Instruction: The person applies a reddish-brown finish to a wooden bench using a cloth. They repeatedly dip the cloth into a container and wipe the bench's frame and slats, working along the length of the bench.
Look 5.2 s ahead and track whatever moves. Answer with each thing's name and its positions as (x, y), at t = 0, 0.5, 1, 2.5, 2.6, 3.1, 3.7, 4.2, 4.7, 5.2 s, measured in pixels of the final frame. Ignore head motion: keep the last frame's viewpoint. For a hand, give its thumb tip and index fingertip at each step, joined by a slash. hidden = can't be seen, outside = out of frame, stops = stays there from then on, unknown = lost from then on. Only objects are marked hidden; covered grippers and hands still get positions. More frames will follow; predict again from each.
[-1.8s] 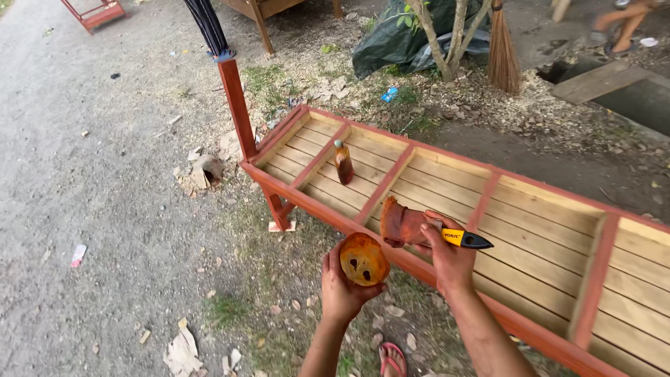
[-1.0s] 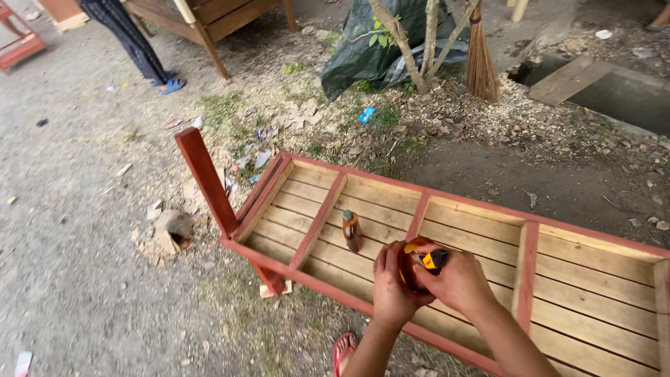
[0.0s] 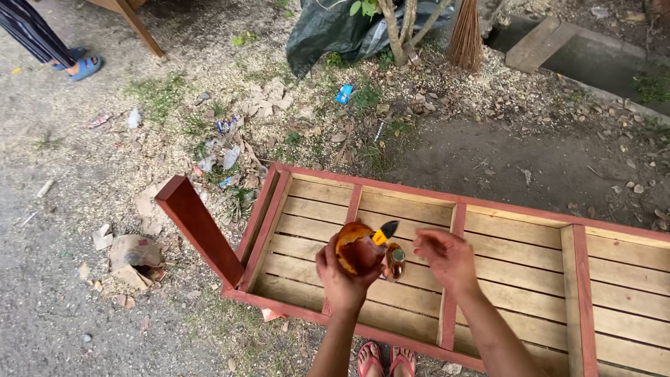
orange-stained plastic cup: (357, 249) (363, 277) (381, 288) (391, 288) stops
paintbrush with yellow and black handle: (373, 243) (374, 271) (393, 289) stops
glass bottle of amber varnish: (395, 263) (400, 264) (436, 286) (374, 304) (374, 305) (368, 305) (357, 317) (352, 320) stops
small metal bottle cap: (398, 254) (407, 267) (451, 290) hidden hidden (387, 282) (385, 277) (396, 273) stops
left hand: (381, 270)/(337, 237) (383, 290)/(348, 268) (402, 311)/(357, 275) (390, 317)/(371, 289) (390, 316)/(371, 287) (380, 320)/(363, 294) (371, 325)/(357, 305) (368, 324)/(352, 311) (363, 332)/(348, 315) (363, 329)/(349, 317)
right hand: (419, 247)/(417, 236) (390, 277)/(407, 252) (429, 297)/(443, 270) (375, 264)/(403, 274) (372, 266)/(401, 275) (389, 291)/(385, 278) (380, 288)/(374, 272) (392, 283)/(391, 267) stops

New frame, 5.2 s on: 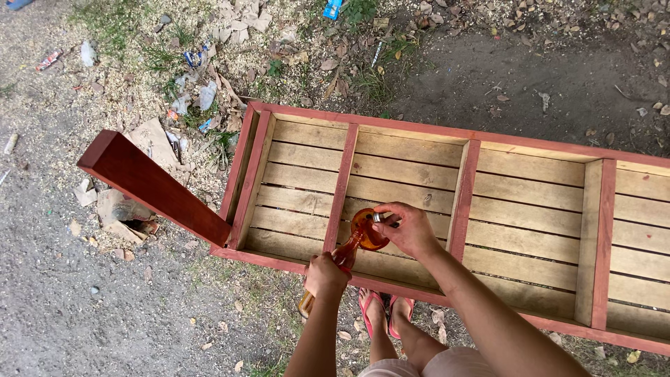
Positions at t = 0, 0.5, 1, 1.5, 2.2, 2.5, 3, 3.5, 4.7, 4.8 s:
glass bottle of amber varnish: (335, 267) (338, 266) (346, 247) (356, 242) (387, 246) (408, 248) (446, 241) (417, 209) (398, 209) (398, 209)
small metal bottle cap: (377, 218) (382, 220) (386, 217) (375, 227) (424, 244) (446, 234) (483, 231) (430, 209) (404, 205) (404, 205)
left hand: (346, 272)/(332, 261) (351, 271)/(335, 262) (363, 261)/(343, 244) (366, 258)/(353, 232) (400, 263)/(385, 222) (420, 264)/(407, 222) (460, 263)/(441, 225) (357, 201)/(342, 180) (376, 266)/(348, 215) (378, 259)/(348, 215)
right hand: (374, 228)/(374, 211) (376, 229)/(377, 211) (381, 224)/(379, 206) (381, 233)/(362, 219) (413, 243)/(405, 226) (434, 240)/(439, 222) (470, 236)/(479, 225) (423, 217)/(438, 205) (374, 244)/(378, 228) (371, 245)/(373, 232)

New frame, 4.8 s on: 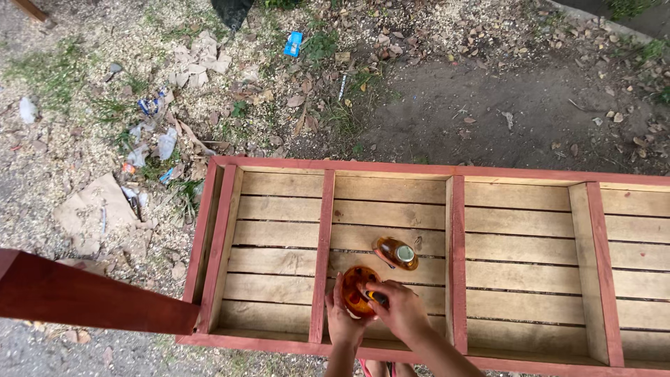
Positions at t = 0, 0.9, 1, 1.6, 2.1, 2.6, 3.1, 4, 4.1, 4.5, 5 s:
orange-stained plastic cup: (360, 291) (513, 354) (564, 375) outside outside outside outside outside outside outside outside
paintbrush with yellow and black handle: (371, 294) (542, 337) (607, 362) outside outside outside outside outside outside outside outside
left hand: (378, 316)/(338, 268) (475, 348)/(449, 293) (505, 362)/(488, 300) outside outside outside outside outside outside outside outside
right hand: (369, 303)/(369, 287) (543, 309)/(542, 339) (611, 329)/(602, 362) outside outside outside outside outside outside outside outside

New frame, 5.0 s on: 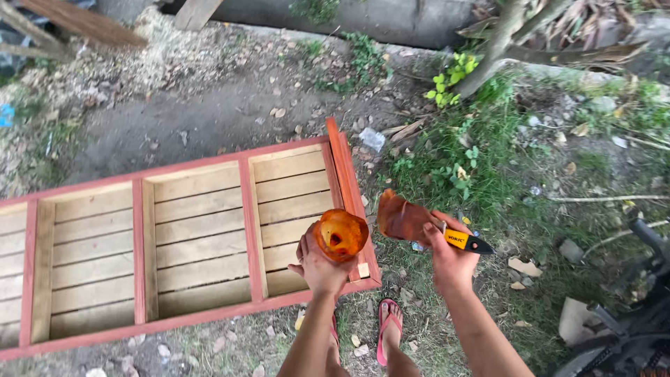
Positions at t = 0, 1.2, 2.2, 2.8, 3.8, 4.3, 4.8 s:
orange-stained plastic cup: (340, 235) (338, 262) (338, 223) (325, 213) (319, 190) (320, 213) (304, 232)
paintbrush with yellow and black handle: (429, 228) (389, 219) (376, 166) (387, 226) (380, 189) (368, 133) (364, 211)
left hand: (355, 257)/(318, 225) (359, 272)/(318, 253) (361, 232)/(319, 216) (350, 218)/(307, 211) (342, 201)/(305, 188) (345, 221)/(306, 210) (328, 239)/(280, 234)
right hand: (428, 228)/(435, 214) (385, 220)/(386, 214) (369, 166)/(370, 162) (383, 230)/(383, 227) (375, 193)/(374, 186) (365, 133)/(366, 126) (360, 209)/(360, 198)

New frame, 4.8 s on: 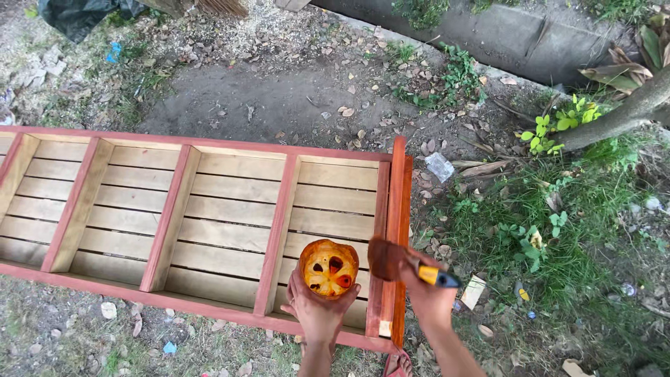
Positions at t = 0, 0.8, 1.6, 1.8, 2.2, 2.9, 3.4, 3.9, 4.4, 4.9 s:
orange-stained plastic cup: (329, 269) (324, 238) (324, 227) (325, 228) (327, 227) (320, 236) (319, 302) (309, 321) (313, 296) (321, 296)
paintbrush with yellow and black handle: (409, 267) (398, 197) (391, 219) (396, 169) (385, 236) (380, 253) (374, 373) (377, 361) (390, 228) (390, 340)
left hand: (355, 287)/(302, 261) (334, 266)/(309, 215) (332, 257)/(310, 204) (332, 258)/(310, 207) (335, 255)/(314, 205) (331, 264)/(307, 217) (336, 331)/(297, 277) (325, 349)/(289, 293) (327, 322)/(294, 269) (335, 324)/(302, 271)
right hand: (404, 264)/(409, 249) (388, 195)/(401, 191) (381, 216)/(392, 208) (385, 170)/(396, 161) (375, 233)/(385, 220) (368, 251)/(380, 236) (363, 376)/(377, 359) (366, 360)/(377, 346) (382, 226)/(389, 213) (385, 347)/(390, 331)

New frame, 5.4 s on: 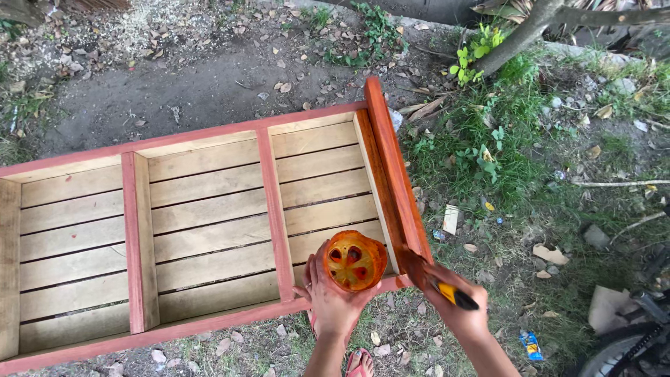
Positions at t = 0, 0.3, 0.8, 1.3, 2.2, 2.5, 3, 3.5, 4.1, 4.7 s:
orange-stained plastic cup: (354, 262) (360, 279) (362, 306) (343, 308) (306, 306) (285, 307) (217, 327) (188, 344) (173, 336) (196, 322)
paintbrush with yellow and black handle: (437, 282) (430, 321) (485, 295) (475, 300) (393, 308) (431, 302) (377, 303) (317, 329) (300, 320) (338, 310)
left hand: (378, 281)/(326, 244) (386, 302)/(334, 260) (388, 328)/(337, 286) (369, 331)/(315, 291) (338, 323)/(280, 292) (317, 328)/(261, 298) (251, 344)/(187, 323) (220, 363)/(156, 337) (203, 356)/(139, 332) (222, 346)/(170, 305)
right hand: (426, 289)/(430, 269) (423, 327)/(426, 309) (481, 290)/(490, 290) (473, 289)/(478, 289) (391, 301)/(396, 298) (426, 296)/(432, 289) (377, 300)/(387, 293) (315, 323)/(324, 316) (296, 319)/(303, 312) (331, 308)/(338, 298)

